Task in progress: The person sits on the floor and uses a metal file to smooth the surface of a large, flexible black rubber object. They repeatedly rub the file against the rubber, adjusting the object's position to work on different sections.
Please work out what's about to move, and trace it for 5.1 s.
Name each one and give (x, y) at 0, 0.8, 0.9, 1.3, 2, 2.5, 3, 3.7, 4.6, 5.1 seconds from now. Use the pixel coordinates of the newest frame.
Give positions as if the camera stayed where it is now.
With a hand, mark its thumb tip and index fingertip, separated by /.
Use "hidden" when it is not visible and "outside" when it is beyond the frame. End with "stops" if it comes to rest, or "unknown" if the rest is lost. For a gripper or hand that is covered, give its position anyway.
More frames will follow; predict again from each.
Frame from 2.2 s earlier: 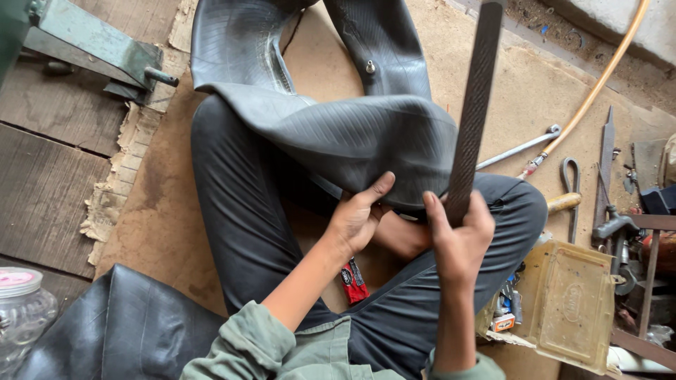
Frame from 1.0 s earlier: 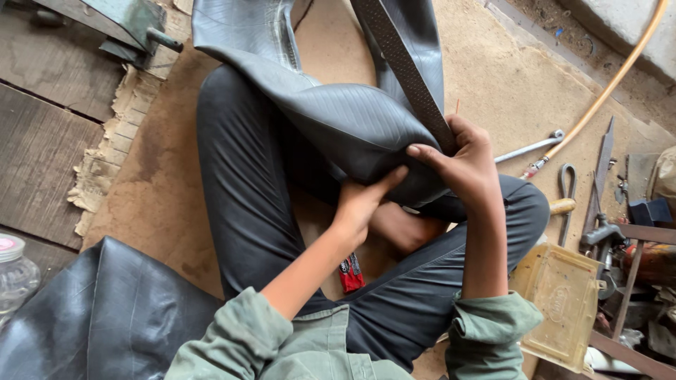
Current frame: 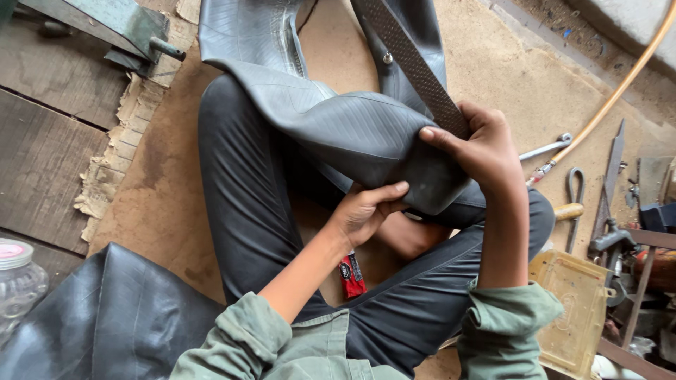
black rubber inner tube with valve: (343, 125) (344, 146) (345, 148) (348, 145) (351, 144) (356, 139) (349, 144) (339, 136) (345, 140) (354, 142)
flat metal rasp file: (410, 61) (384, 72) (389, 82) (390, 84) (433, 174) (459, 132) (502, 189) (469, 199) (451, 198) (452, 210)
left hand: (401, 186)/(404, 162) (373, 173)/(415, 171) (369, 177)/(412, 175) (378, 175)/(403, 176) (372, 169)/(402, 168) (385, 175)/(411, 173) (414, 240)/(397, 237) (395, 188)/(416, 132) (409, 189)/(412, 153) (398, 182)/(400, 217)
right hand: (423, 135)/(434, 125) (429, 135)/(443, 137) (426, 135)/(438, 140) (427, 132)/(424, 137) (422, 253)/(446, 221) (434, 215)/(458, 189) (463, 261)/(490, 232) (447, 266)/(471, 237) (436, 273)/(458, 242) (433, 284)/(459, 254)

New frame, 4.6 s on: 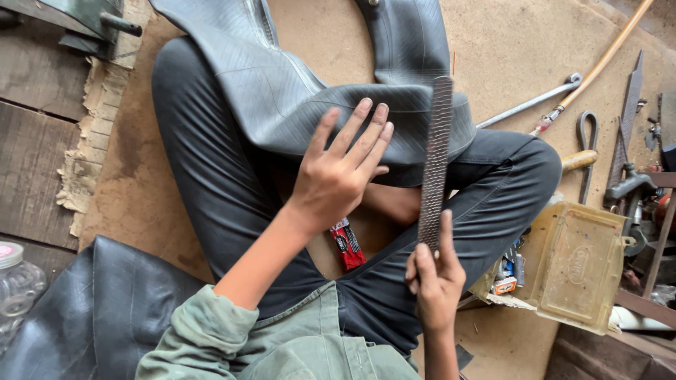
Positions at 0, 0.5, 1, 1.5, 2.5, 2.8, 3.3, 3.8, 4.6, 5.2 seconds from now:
black rubber inner tube with valve: (312, 114) (321, 116) (322, 114) (325, 101) (326, 100) (327, 104) (329, 108) (320, 131) (321, 137) (313, 137)
flat metal rasp file: (435, 169) (437, 182) (437, 182) (422, 196) (412, 142) (440, 100) (448, 88) (482, 18) (341, 83) (495, 65)
left hand: (385, 165)/(385, 125) (371, 158)/(378, 195) (363, 175)/(364, 174) (373, 138)/(376, 123) (386, 155)/(395, 141) (387, 160)/(397, 141) (392, 169)/(402, 152) (393, 195)/(401, 167) (395, 200)/(377, 177) (385, 188)/(382, 167)
right hand: (420, 250)/(444, 216) (418, 261)/(445, 228) (418, 263)/(444, 231) (405, 265)/(431, 234) (391, 214)/(419, 185) (407, 191)/(439, 160) (416, 176)/(444, 146) (442, 114)/(492, 59) (370, 150)/(365, 108) (460, 141)/(494, 107)

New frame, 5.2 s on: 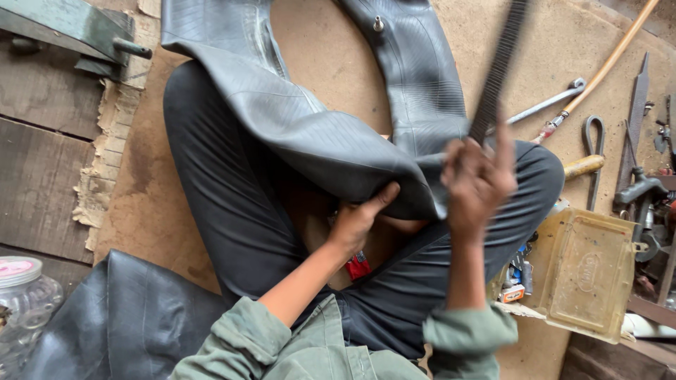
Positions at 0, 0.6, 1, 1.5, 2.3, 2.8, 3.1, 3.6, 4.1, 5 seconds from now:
black rubber inner tube with valve: (322, 142) (338, 138) (337, 138) (340, 131) (347, 123) (352, 133) (361, 138) (365, 135) (363, 142) (364, 135)
flat metal rasp file: (499, 69) (438, 130) (420, 137) (430, 168) (439, 129) (457, 124) (453, 169) (455, 187) (475, 169) (464, 101)
left hand: (393, 191)/(390, 170) (409, 193)/(401, 172) (407, 188)/(410, 172) (409, 171)/(416, 165) (410, 164)/(427, 162) (419, 170)/(429, 171) (417, 171)/(427, 160) (421, 174)/(432, 163) (422, 178)/(431, 166) (421, 174)/(438, 170)
right hand: (466, 143)/(498, 109) (433, 208)/(457, 169) (437, 203)/(443, 164) (420, 244)/(445, 209) (421, 208)/(445, 177) (430, 199)/(457, 169) (420, 237)/(449, 205) (420, 256)/(451, 220) (437, 250)/(469, 209) (438, 192)/(468, 156)

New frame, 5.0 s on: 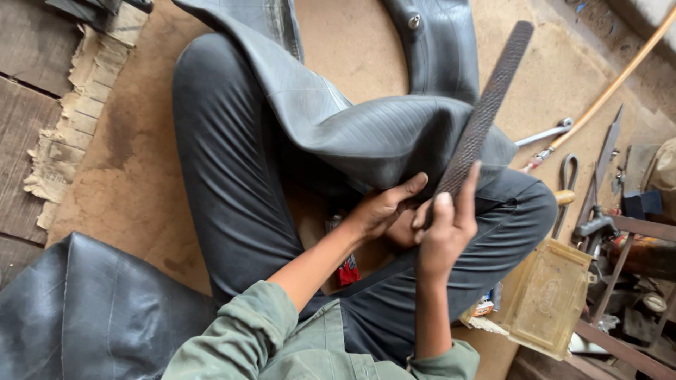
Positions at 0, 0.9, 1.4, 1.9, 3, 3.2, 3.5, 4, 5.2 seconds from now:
flat metal rasp file: (483, 116) (444, 190) (437, 202) (441, 214) (468, 202) (464, 171) (500, 182) (514, 162) (488, 200)
right hand: (443, 204)/(474, 171) (411, 259)/(447, 224) (408, 267)/(441, 231) (414, 277)/(447, 241) (425, 264)/(456, 238) (423, 233)/(460, 209) (440, 253)/(475, 227) (457, 230)/(488, 205) (438, 264)/(469, 236)

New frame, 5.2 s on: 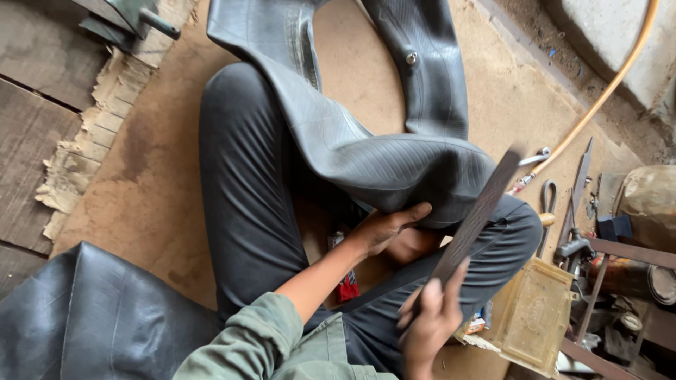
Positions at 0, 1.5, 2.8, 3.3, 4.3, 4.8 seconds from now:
black rubber inner tube with valve: (370, 164) (376, 167) (366, 156) (364, 156) (362, 150) (359, 153)
flat metal rasp file: (475, 220) (492, 153) (444, 215) (463, 195) (502, 154) (419, 75)
left hand: (424, 209)/(431, 193) (427, 215)/(435, 205) (417, 204)/(427, 201) (405, 195)/(425, 192) (402, 190)/(422, 185) (415, 210)/(419, 189)
right hand: (430, 281)/(459, 254) (451, 227)/(485, 197) (424, 281)/(446, 252) (432, 261)/(452, 233) (458, 214)/(469, 203) (443, 151)/(447, 140)

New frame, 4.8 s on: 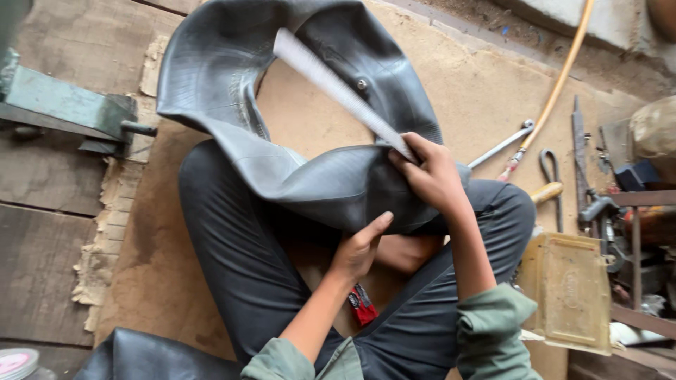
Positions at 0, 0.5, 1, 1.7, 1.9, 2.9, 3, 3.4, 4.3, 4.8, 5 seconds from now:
black rubber inner tube with valve: (322, 177) (323, 168) (310, 164) (320, 170) (324, 170) (335, 168) (341, 171) (372, 177) (482, 163) (397, 169) (383, 172)
flat metal rasp file: (346, 98) (406, 74) (386, 56) (366, 127) (383, 108) (411, 111) (417, 94) (450, 68) (650, 151) (424, 117) (411, 117)
left hand: (386, 211)/(391, 191) (379, 210)/(368, 191) (355, 213)/(351, 185) (371, 226)/(361, 199) (368, 222)/(372, 201) (366, 211)/(365, 189) (366, 204)/(362, 183) (436, 191)/(445, 180) (517, 216)/(514, 200) (428, 243)/(416, 253) (487, 247)/(478, 228)
right hand: (393, 152)/(394, 142) (420, 158)/(425, 156) (403, 143)/(398, 150) (378, 170)/(375, 182) (393, 157)/(401, 171) (405, 154)/(408, 164) (416, 148)/(420, 154) (517, 146)/(537, 122) (609, 180)/(612, 185) (448, 156)/(456, 146) (442, 157)/(449, 148)

